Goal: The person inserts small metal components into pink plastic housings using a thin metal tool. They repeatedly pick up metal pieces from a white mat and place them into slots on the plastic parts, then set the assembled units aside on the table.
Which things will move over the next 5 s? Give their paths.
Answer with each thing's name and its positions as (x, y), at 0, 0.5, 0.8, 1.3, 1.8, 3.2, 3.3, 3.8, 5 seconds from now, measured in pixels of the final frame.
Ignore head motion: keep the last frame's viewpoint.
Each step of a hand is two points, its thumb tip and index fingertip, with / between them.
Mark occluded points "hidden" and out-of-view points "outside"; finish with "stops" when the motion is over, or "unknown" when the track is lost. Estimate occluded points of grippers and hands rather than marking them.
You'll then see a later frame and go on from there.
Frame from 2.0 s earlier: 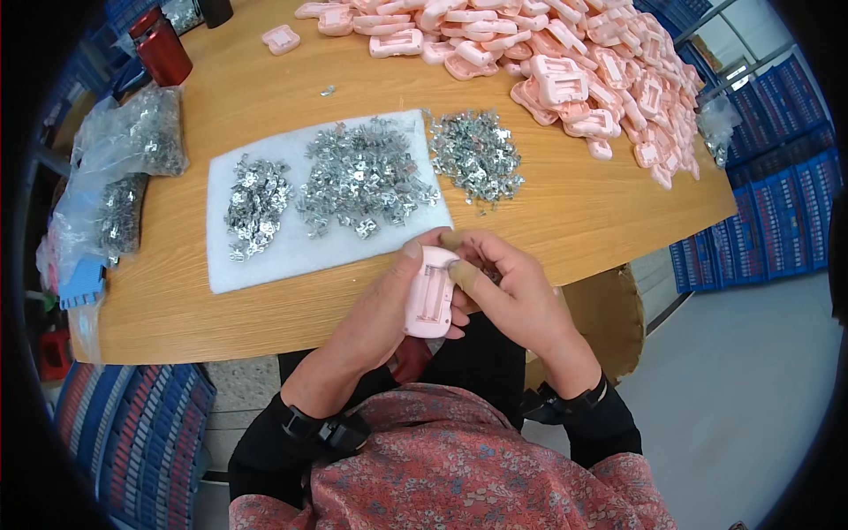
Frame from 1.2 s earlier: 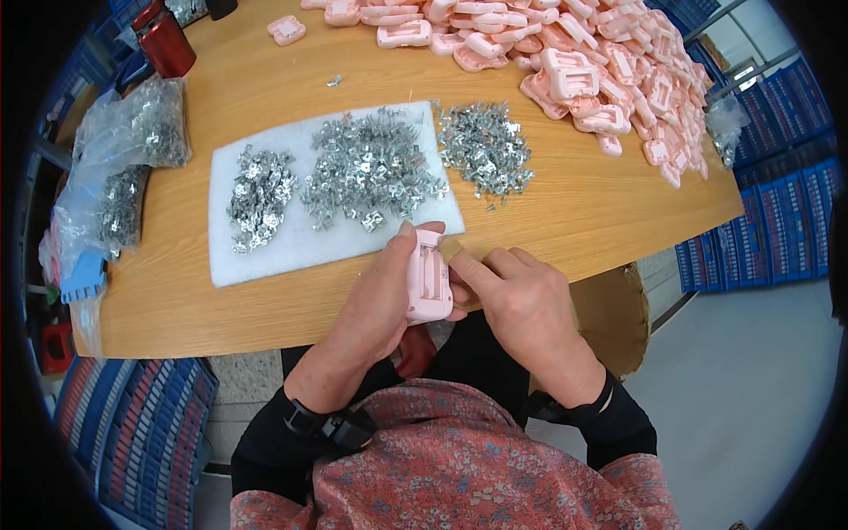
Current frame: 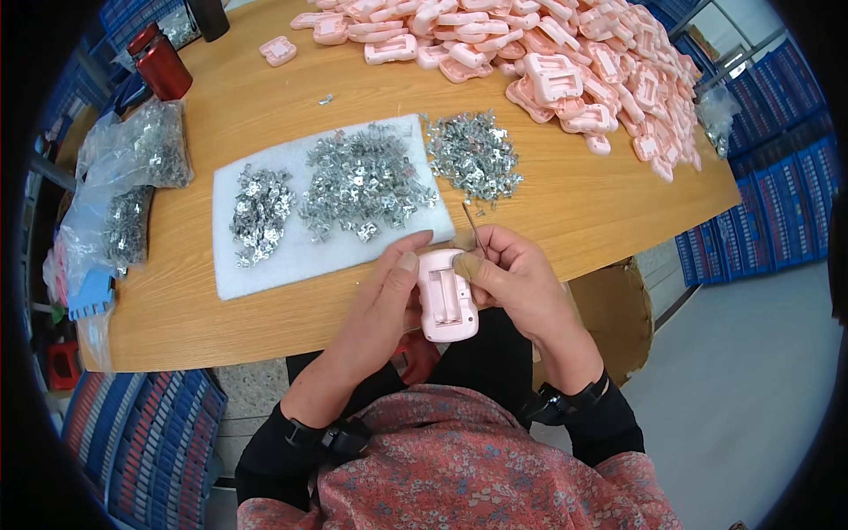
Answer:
pink plastic housing: (447, 295) (384, 280) (379, 272) (447, 306) (399, 321) (329, 296) (331, 296) (322, 298) (314, 298)
thin metal tool: (473, 229) (436, 247) (423, 347) (449, 266) (469, 200) (465, 224) (486, 215) (411, 254) (452, 253)
left hand: (411, 256)/(432, 240) (401, 259)/(423, 239) (391, 246)/(416, 232) (410, 295)/(418, 259) (401, 326)/(423, 275) (348, 289)/(354, 251) (348, 289)/(356, 252) (339, 289)/(347, 251) (331, 291)/(336, 248)
right hand: (460, 259)/(453, 247) (461, 268)/(447, 249) (429, 318)/(396, 282) (472, 322)/(467, 294) (464, 209)/(463, 195) (465, 230)/(464, 216) (488, 222)/(487, 208) (415, 251)/(409, 237) (457, 239)/(453, 228)

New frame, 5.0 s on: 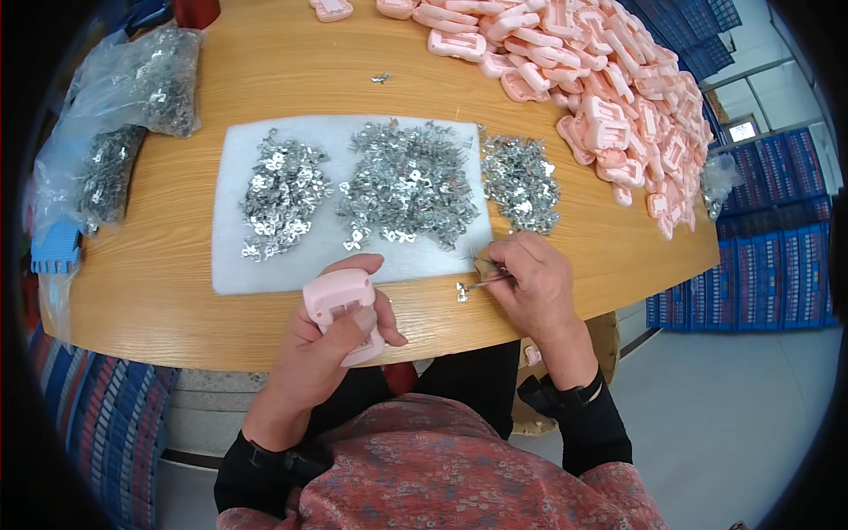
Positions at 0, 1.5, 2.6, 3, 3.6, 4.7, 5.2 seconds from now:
pink plastic housing: (344, 315) (311, 316) (314, 314) (313, 313) (311, 311) hidden (311, 309)
thin metal tool: (488, 281) (416, 244) (465, 271) (431, 275) (499, 259) (447, 290) (425, 226)
left hand: (368, 312)/(376, 259) (330, 314)/(338, 257) (337, 312)/(345, 255) (334, 310)/(342, 253) (329, 308)/(340, 253) unknown
right hand: (493, 267)/(496, 258) (429, 236)/(421, 214) (466, 274)/(459, 256) (430, 270)/(434, 248) (490, 249)/(486, 231) (452, 271)/(442, 253) (436, 228)/(434, 219)

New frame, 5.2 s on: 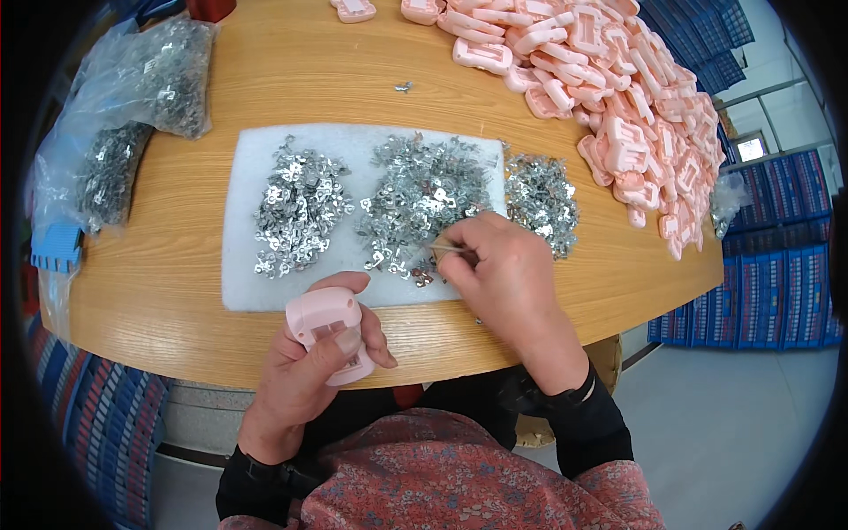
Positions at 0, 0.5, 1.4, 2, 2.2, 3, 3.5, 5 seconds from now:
thin metal tool: (447, 248) hidden hidden (552, 229) (562, 229) (499, 251) (539, 251) (471, 238)
right hand: (458, 250)/(456, 241) (499, 243)/(496, 248) (489, 234)/(486, 224) (513, 229)/(507, 235) (521, 237)/(515, 245) (498, 256)/(497, 242) (521, 261)/(520, 246) (483, 248)/(473, 227)

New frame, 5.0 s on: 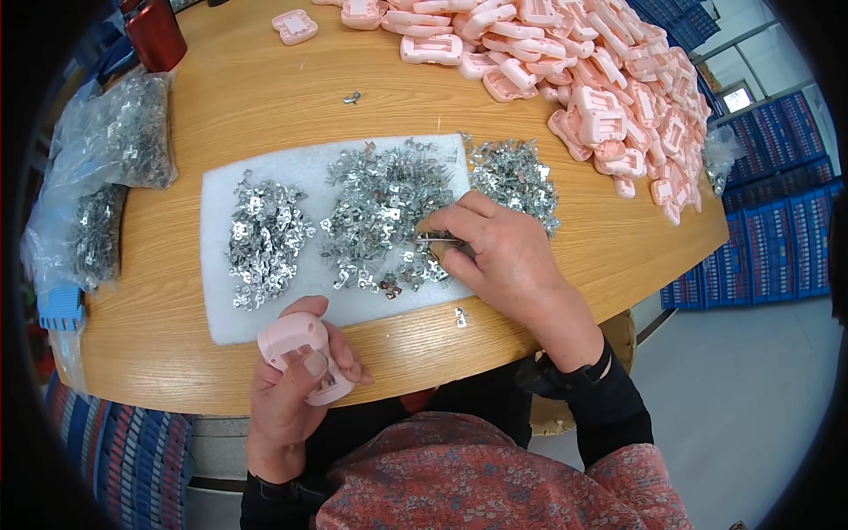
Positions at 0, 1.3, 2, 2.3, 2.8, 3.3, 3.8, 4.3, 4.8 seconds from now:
pink plastic housing: (305, 358) (306, 359) (311, 359) (316, 360) (316, 365) (313, 365) (314, 363) (400, 360) (408, 342)
thin metal tool: (439, 240) hidden hidden (508, 214) (444, 130) (446, 124) (470, 122) (461, 355) (484, 339)
left hand: (314, 358)/(319, 296) (319, 360)/(329, 298) (291, 341)/(335, 291) (302, 346)/(340, 296) (307, 359)/(343, 312) (303, 360)/(340, 312) (330, 365)/(345, 312) (434, 366)/(433, 318) (443, 359)/(433, 302)
right hand: (453, 249)/(439, 228) (438, 220)/(442, 218) (485, 253)/(491, 253) (494, 221)/(494, 211) (453, 142)/(445, 128) (442, 143)/(441, 138) (452, 159)/(452, 170) (467, 362)/(460, 349) (471, 358)/(455, 319)

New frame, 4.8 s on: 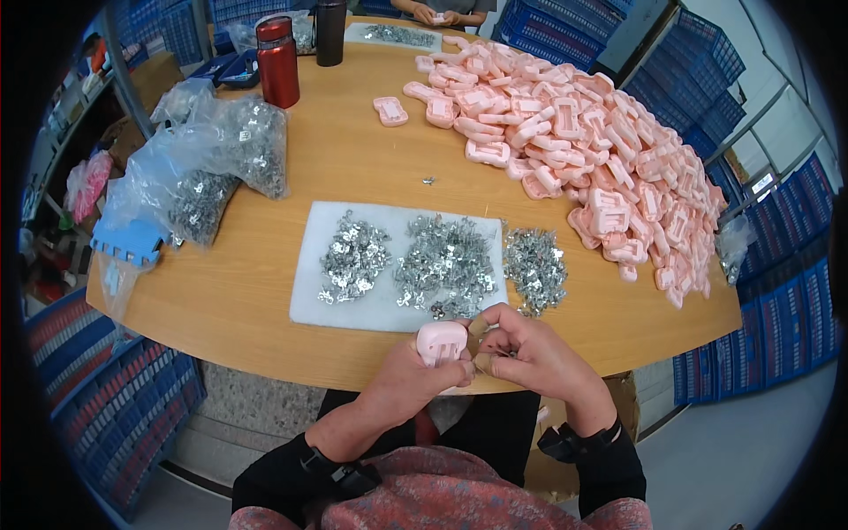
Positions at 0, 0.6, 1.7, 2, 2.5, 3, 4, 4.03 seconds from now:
pink plastic housing: (443, 351) (448, 341) (388, 341) (402, 352) (413, 346) (434, 349) (447, 380) (446, 379)
thin metal tool: (498, 351) (497, 321) (512, 186) (568, 242) (578, 304) (512, 345) (461, 368) (459, 369)
small metal contact: hidden hidden (425, 363) (436, 371) (446, 351) (472, 355) hidden hidden
left hand: (466, 364)/(465, 328) (471, 356)/(472, 321) (416, 357)/(419, 313) (429, 367)/(431, 322) (441, 350)/(439, 312) (463, 352)/(460, 315) (437, 337)/(470, 364) (437, 337)/(470, 365)
right hand: (487, 364)/(480, 335) (488, 350)/(481, 329) (488, 210)/(486, 218) (547, 265)/(540, 275) (542, 313)/(540, 308) (482, 363)/(479, 358) (472, 371)/(478, 356) (472, 371)/(477, 356)

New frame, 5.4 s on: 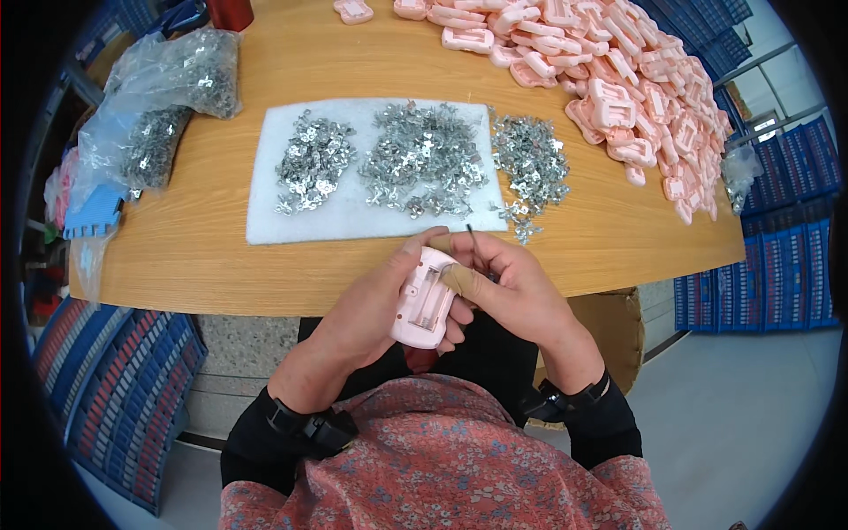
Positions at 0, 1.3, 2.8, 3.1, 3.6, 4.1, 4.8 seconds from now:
pink plastic housing: (425, 298) (393, 300) (385, 256) (440, 254) (428, 249) (360, 258) (327, 258)
thin metal tool: (476, 248) (497, 234) hidden (525, 209) (519, 220) (505, 211) (376, 186)
small metal contact: hidden hidden (492, 217) (482, 235) (472, 246) (470, 241) hidden
left hand: (408, 237)/(452, 244) (395, 259)/(442, 237) (388, 231)/(409, 205) (468, 242)/(465, 213) (465, 251)/(455, 208) (318, 215)/(379, 205) (287, 222)/(348, 211)
right hand: (447, 268)/(430, 249) (448, 261)/(440, 270) (502, 220)/(499, 214) (494, 234)/(489, 227) (485, 244)/(476, 240) (476, 237)/(476, 239) (384, 208)/(388, 195)

